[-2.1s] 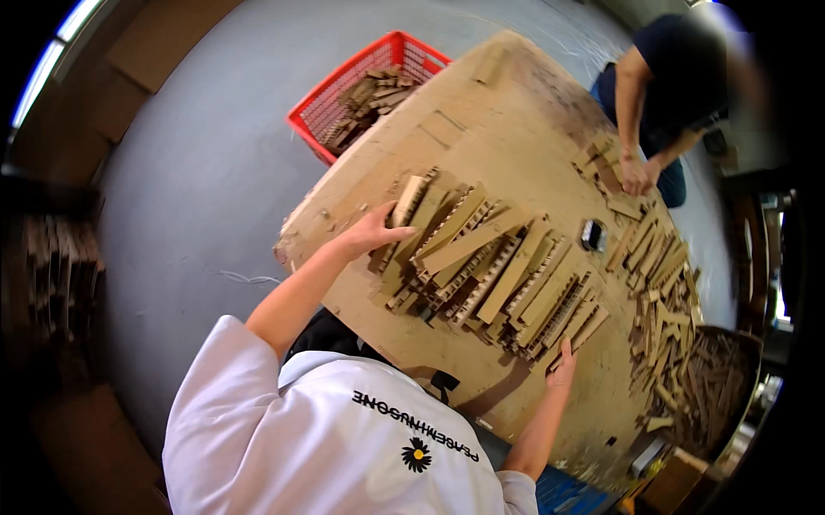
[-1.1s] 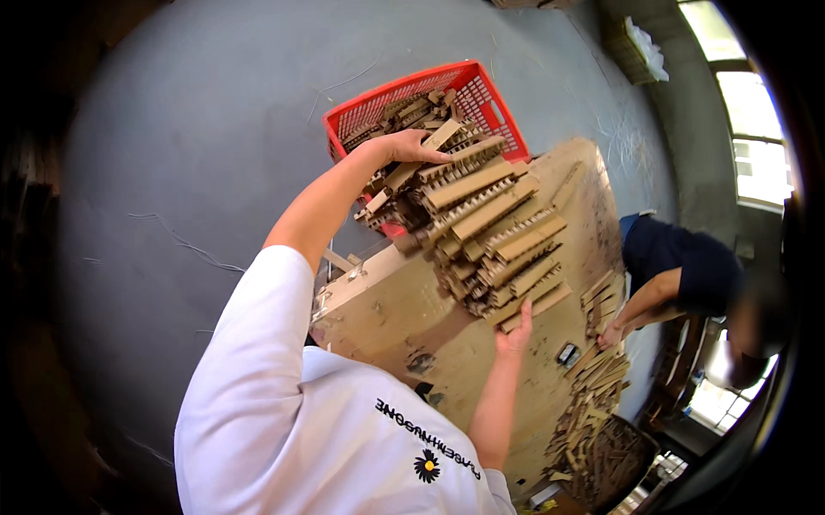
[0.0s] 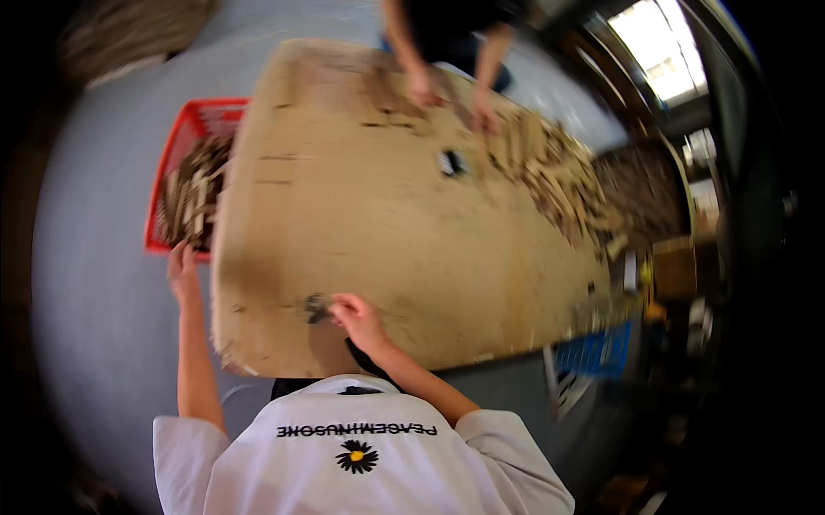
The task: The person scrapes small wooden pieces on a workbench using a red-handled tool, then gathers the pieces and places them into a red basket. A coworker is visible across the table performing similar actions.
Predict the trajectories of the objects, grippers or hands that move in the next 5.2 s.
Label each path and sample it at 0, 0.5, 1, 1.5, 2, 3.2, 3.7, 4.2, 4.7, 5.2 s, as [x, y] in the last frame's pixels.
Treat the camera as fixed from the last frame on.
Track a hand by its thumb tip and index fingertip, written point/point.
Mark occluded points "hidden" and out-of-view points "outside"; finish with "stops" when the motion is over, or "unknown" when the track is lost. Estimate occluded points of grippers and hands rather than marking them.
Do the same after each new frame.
blue plastic crate: [593, 353] [593, 353] [593, 353] [593, 353] [597, 343] [570, 419] [498, 476] [473, 449] [428, 423] [382, 418]
small red and black tool: [592, 288] [592, 288] [592, 288] [592, 288] [592, 288] [592, 288] [592, 288] [592, 288] [592, 288] [575, 283]
left hand: [191, 245]/[190, 239] [425, 304]/[427, 293] [404, 306]/[407, 296] [448, 336]/[438, 327] [501, 445]/[490, 446] [543, 458]/[522, 457] [491, 474]/[482, 467] [474, 454]/[473, 444] [421, 445]/[419, 440] [373, 458]/[371, 456]
right hand: [338, 307]/[336, 299] [509, 369]/[507, 363] [544, 360]/[542, 358] [567, 376]/[571, 374] [568, 365]/[569, 361] [613, 409]/[609, 408] [530, 461]/[526, 460] [504, 445]/[503, 444] [570, 320]/[569, 316] [574, 277]/[573, 280]

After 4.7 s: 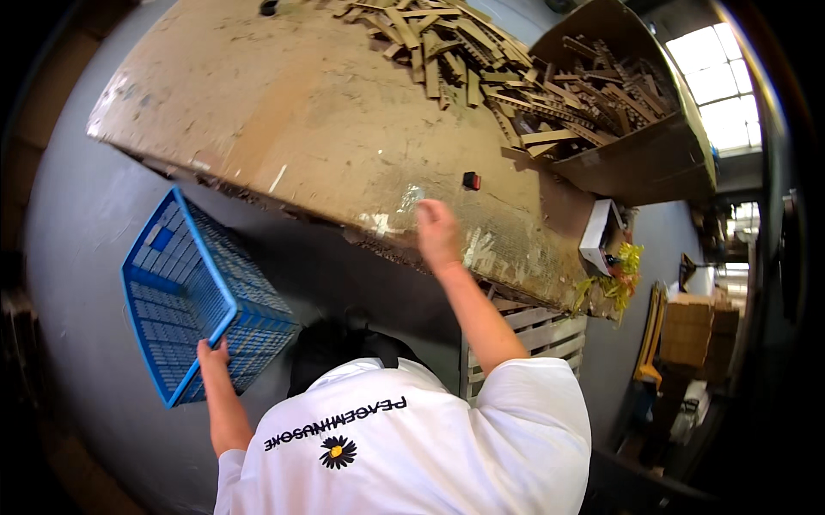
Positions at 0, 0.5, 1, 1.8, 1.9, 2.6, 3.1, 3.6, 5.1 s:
blue plastic crate: [206, 299] [163, 254] [137, 213] stops
small red and black tool: [472, 180] [488, 204] [467, 203] [509, 213] [511, 212] [511, 209] [513, 209] [520, 229] [494, 226]
large cardboard box of strips: [619, 109] [619, 109] [619, 109] [619, 109] [619, 109] [619, 109] [623, 106] [624, 97] [599, 87]
loose heap of cardboard strips: [445, 45] [445, 45] [445, 45] [464, 50] [463, 49] [465, 34] [465, 34] [465, 34] [427, 51]
left hand: [203, 336]/[210, 333] [141, 296]/[151, 306] [273, 79]/[271, 75] [524, 49]/[510, 35] [520, 54]/[506, 36] [561, 59]/[553, 57] [654, 76]/[653, 82] [618, 49]/[618, 57] [418, 94]/[427, 84]
right hand: [423, 215]/[423, 209] [494, 199]/[495, 208] [473, 199]/[475, 203] [511, 223]/[506, 224] [514, 228]/[507, 231] [507, 219]/[505, 226] [513, 214]/[509, 218] [518, 231]/[514, 236] [502, 231]/[497, 232]

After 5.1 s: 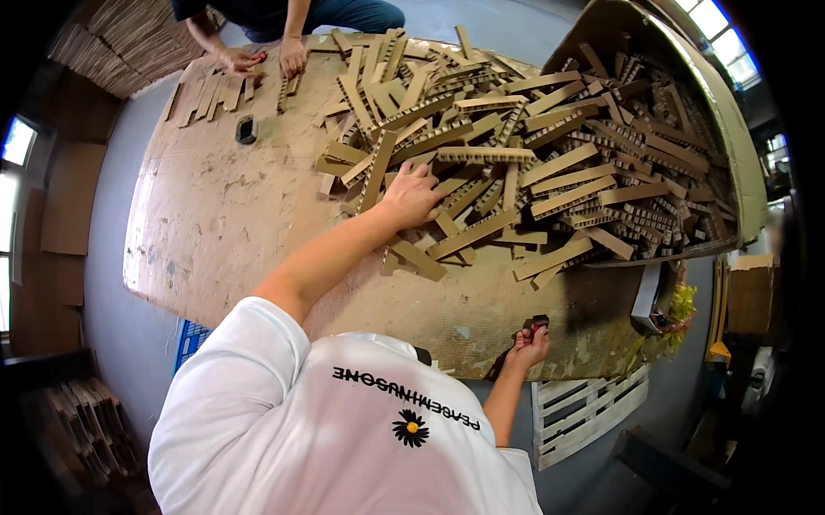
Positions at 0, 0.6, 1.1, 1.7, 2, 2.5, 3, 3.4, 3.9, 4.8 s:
small red and black tool: [538, 324] [480, 318] [427, 292] [312, 296] [316, 253] [323, 279] [307, 257] [304, 235] [285, 263] [281, 265]
loose heap of cardboard strips: [432, 154] [382, 169] [405, 158] stops
cardboard strip: hidden hidden [306, 245] [283, 268] [271, 280] [258, 263] [245, 261] [278, 263] [270, 270] [261, 273]
cardboard strip: hidden hidden hidden [219, 300] [219, 300] [219, 300] [202, 280] [227, 277] [223, 284] [216, 284]
left hand: [435, 211]/[443, 193] [335, 237]/[341, 224] [346, 216]/[333, 189] [285, 220]/[280, 213] [235, 248]/[223, 243] [269, 289]/[260, 273] [253, 295]/[243, 273] [278, 293]/[276, 268] [279, 292]/[268, 265] [273, 293]/[264, 272]
right hand: [546, 325]/[542, 325] [485, 324]/[484, 323] [430, 294]/[430, 289] [318, 295]/[314, 289] [318, 254]/[315, 247] [327, 274]/[326, 271] [311, 252]/[311, 249] [308, 229]/[306, 226] [288, 264]/[286, 257] [285, 268]/[279, 264]

